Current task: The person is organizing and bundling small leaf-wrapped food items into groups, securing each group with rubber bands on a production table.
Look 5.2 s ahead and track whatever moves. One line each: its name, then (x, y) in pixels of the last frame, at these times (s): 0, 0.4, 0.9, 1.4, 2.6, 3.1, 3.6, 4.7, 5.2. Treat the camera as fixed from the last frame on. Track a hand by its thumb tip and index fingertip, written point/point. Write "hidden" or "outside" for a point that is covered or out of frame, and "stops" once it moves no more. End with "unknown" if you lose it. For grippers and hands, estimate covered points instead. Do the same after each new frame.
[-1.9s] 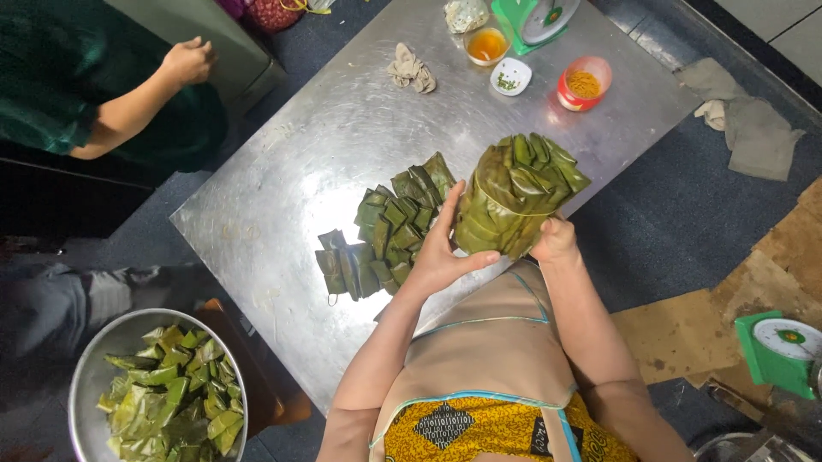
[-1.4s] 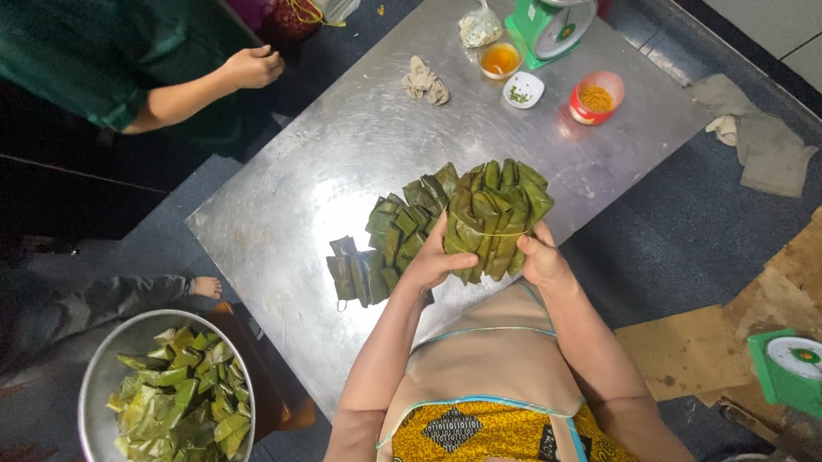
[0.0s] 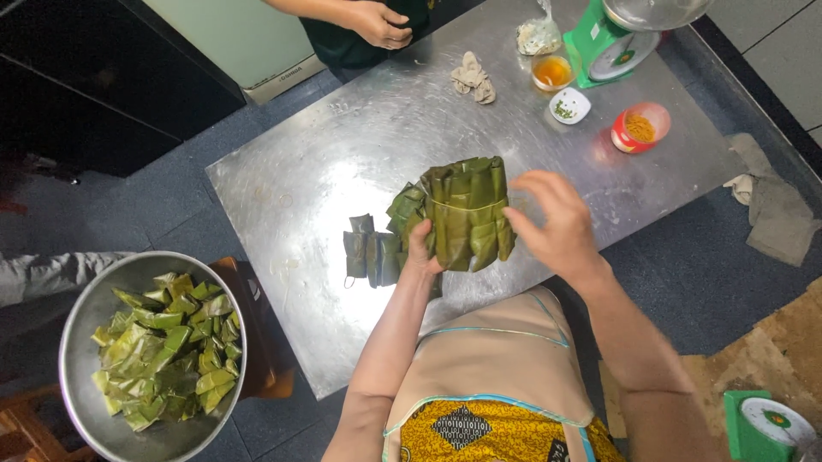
large banded bundle of leaf packets: (466, 213) (444, 214) (449, 209) (453, 211) (439, 327) (371, 268) (209, 339) (205, 372) (205, 372)
pile of loose leaf packets: (392, 234) (392, 234) (392, 234) (392, 234) (392, 234) (392, 234) (392, 234) (392, 234) (423, 199)
left hand: (432, 212)/(463, 200) (431, 199)/(463, 190) (415, 193)/(445, 182) (418, 193)/(444, 181) (409, 330)/(424, 306) (355, 288)/(334, 270) (173, 377)/(168, 394) (514, 270)/(513, 253) (389, 259)/(339, 242)
right hand: (508, 205)/(513, 183) (476, 234)/(492, 193) (477, 207)/(487, 180) (500, 215)/(499, 193) (450, 230)/(442, 178) (353, 294)/(354, 258) (184, 319)/(202, 288) (584, 192)/(591, 189) (460, 184)/(473, 183)

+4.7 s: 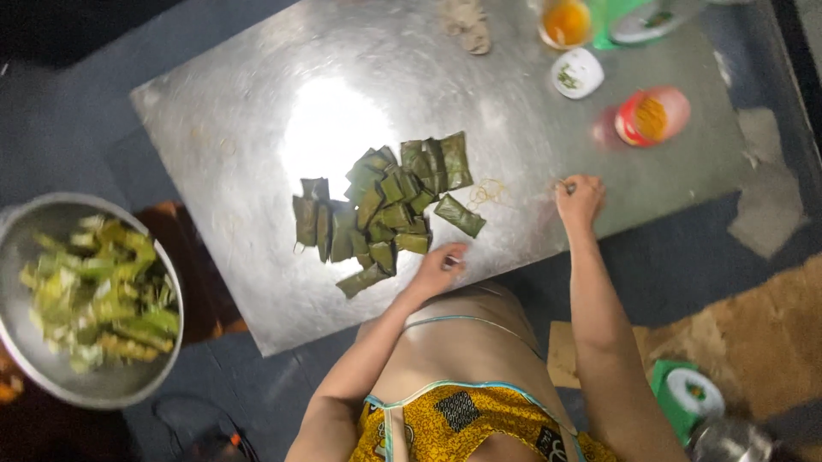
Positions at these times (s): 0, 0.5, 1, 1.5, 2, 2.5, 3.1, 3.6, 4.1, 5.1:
pile of loose leaf packets: (383, 199) (382, 199) (377, 201) (377, 207) (369, 199) (351, 180) (97, 286) (116, 299) (98, 293) (98, 293)
small handful of leaf packets: (363, 278) (363, 278) (363, 278) (363, 278) (363, 278) (363, 278) (363, 278) (363, 278) (385, 254) (385, 232)
left hand: (465, 266)/(467, 247) (335, 238)/(284, 208) (354, 216)/(324, 196) (348, 220)/(323, 193) (344, 211)/(319, 190) (320, 202)/(297, 174) (56, 331)/(36, 308) (78, 350)/(39, 344) (295, 304)/(284, 279) (380, 245)/(364, 234)
right hand: (560, 184)/(568, 182) (423, 161)/(439, 158) (409, 202)/(408, 173) (414, 206)/(408, 176) (398, 162)/(394, 174) (374, 144)/(376, 155) (67, 269)/(70, 253) (83, 269)/(67, 242) (418, 257)/(413, 244) (456, 243)/(447, 209)

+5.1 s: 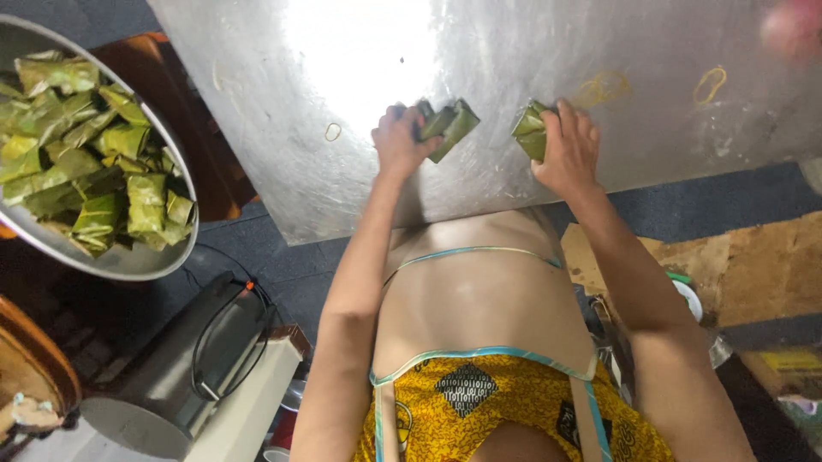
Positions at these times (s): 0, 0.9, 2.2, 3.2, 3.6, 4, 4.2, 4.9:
small handful of leaf packets: (447, 128) (402, 147) (116, 190) stops
clump of yellow rubber bands: (602, 89) (602, 89) (602, 89) (560, 92) (423, 130) (413, 146) (421, 154) (377, 249)
left hand: (439, 144)/(420, 126) (380, 161)/(355, 130) (119, 227)/(118, 221) (220, 109)/(220, 109) (362, 117)/(378, 107) (414, 118)/(419, 129) (427, 114)/(425, 133) (358, 223)/(357, 231)
right hand: (540, 159)/(545, 115) (421, 161)/(416, 120) (494, 157)/(486, 148) (563, 86)/(567, 75) (418, 123)/(417, 111) (462, 147)/(463, 133) (689, 88)/(712, 98) outside

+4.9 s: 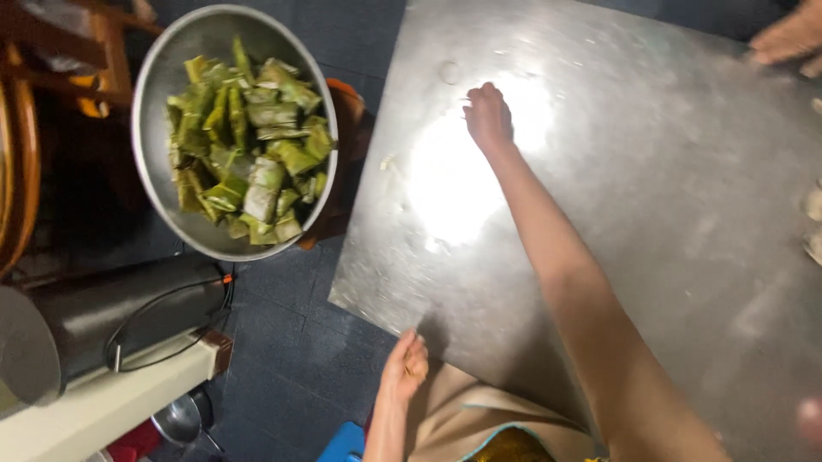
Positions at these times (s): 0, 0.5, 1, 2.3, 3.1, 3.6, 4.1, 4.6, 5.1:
clump of yellow rubber bands: (415, 366) (397, 360) (342, 343) (31, 215) outside stops
left hand: (414, 333)/(409, 338) (397, 336)/(392, 349) (347, 314)/(351, 320) (35, 196)/(39, 195) outside outside outside outside outside
right hand: (470, 107)/(470, 101) (475, 77)/(474, 75) (489, 139)/(501, 145) outside outside outside outside outside outside

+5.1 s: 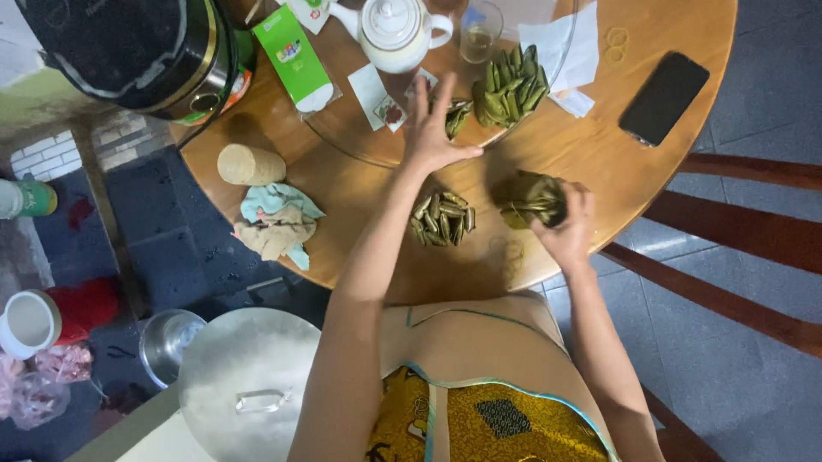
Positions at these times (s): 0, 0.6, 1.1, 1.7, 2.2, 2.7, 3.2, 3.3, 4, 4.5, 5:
small banded bundle of leaf packets: (452, 118) (277, 63) (201, 49) (113, 32) stops
bright green banded bundle of leaf packets: (510, 86) (510, 86) (510, 86) (510, 86) (507, 90) (497, 136) (497, 161) (502, 161) (582, 254) (658, 408) (645, 404)
left hand: (477, 149)/(449, 76) (273, 63)/(229, 27) unknown
right hand: (532, 220)/(556, 183) (521, 216)/(546, 171) (521, 214)/(545, 168) (520, 188)/(561, 126) (494, 124)/(529, 58) (497, 154)/(522, 90) (533, 174)/(541, 124) (544, 187)/(556, 140) (625, 315)/(630, 306) outside (612, 454)/(717, 414)

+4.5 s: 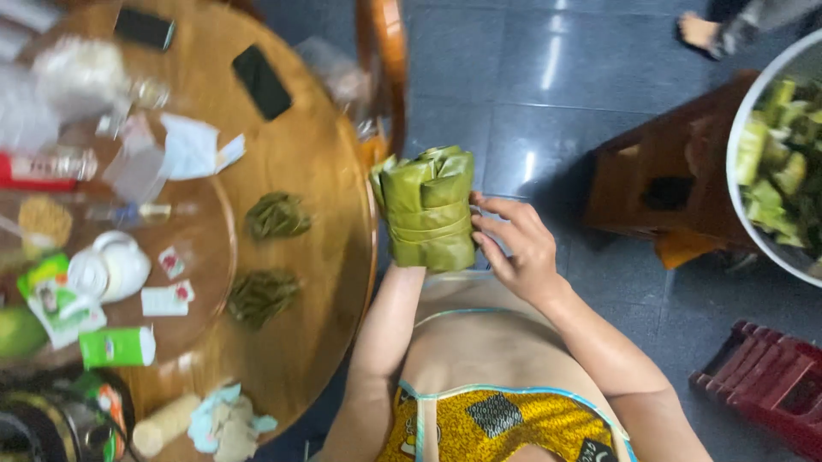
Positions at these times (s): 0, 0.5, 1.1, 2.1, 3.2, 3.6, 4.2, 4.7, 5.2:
dark banded bundle of leaf packets: (277, 216) (277, 216) (277, 216) (277, 216) (277, 216) (277, 216) (277, 216) (278, 217) (304, 217)
olive banded bundle of leaf packets: (262, 296) (262, 296) (262, 296) (262, 296) (349, 233) (332, 230) (261, 325) (250, 315) (250, 315)
bright green banded bundle of leaf packets: (426, 208) (398, 226) outside hidden hidden hidden hidden hidden hidden
left hand: (442, 227)/(439, 181) (414, 275)/(370, 210) outside (285, 342)/(230, 342) (372, 255)/(331, 231) (377, 258)/(309, 240) (315, 327)/(267, 335) (267, 346)/(212, 374) (292, 219)/(276, 214)
right hand: (474, 231)/(472, 216) (419, 276)/(409, 176) (245, 282)/(217, 268) (296, 254)/(281, 239) (391, 244)/(367, 209) (355, 260)/(345, 184) (290, 311)/(237, 299) (304, 230)/(273, 205) (290, 193)/(291, 172)

